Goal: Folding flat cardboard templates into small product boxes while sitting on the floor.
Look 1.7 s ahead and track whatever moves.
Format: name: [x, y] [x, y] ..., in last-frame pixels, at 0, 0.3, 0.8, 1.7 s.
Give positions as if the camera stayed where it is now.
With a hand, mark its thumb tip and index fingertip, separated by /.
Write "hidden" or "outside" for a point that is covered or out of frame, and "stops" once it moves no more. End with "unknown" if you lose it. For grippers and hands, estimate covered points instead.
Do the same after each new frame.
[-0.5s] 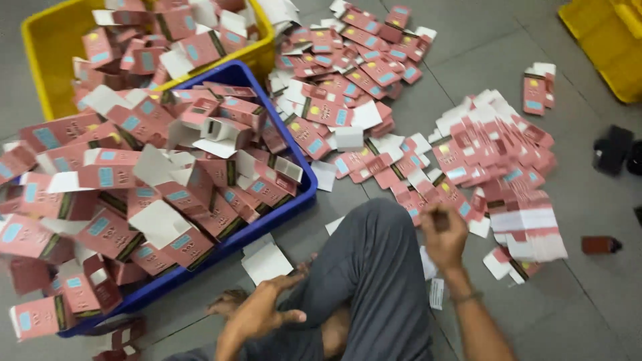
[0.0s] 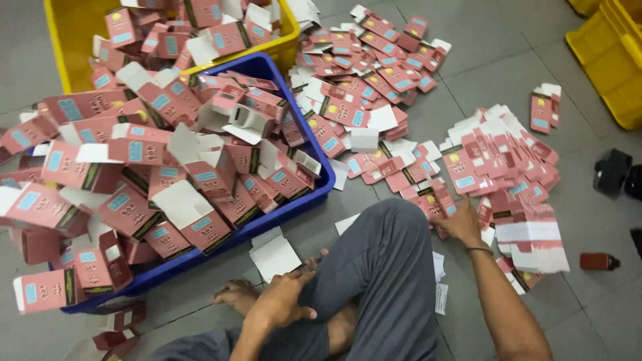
pink cardboard box template: [439, 201] [437, 201] [461, 185] [289, 209]
left hand: [307, 319]/[311, 275] [307, 319]/[310, 278] [301, 313]/[304, 270] [276, 216]/[244, 190]
right hand: [431, 220]/[463, 195] [435, 207]/[449, 198] [450, 198]/[483, 190] [290, 259]/[306, 205]

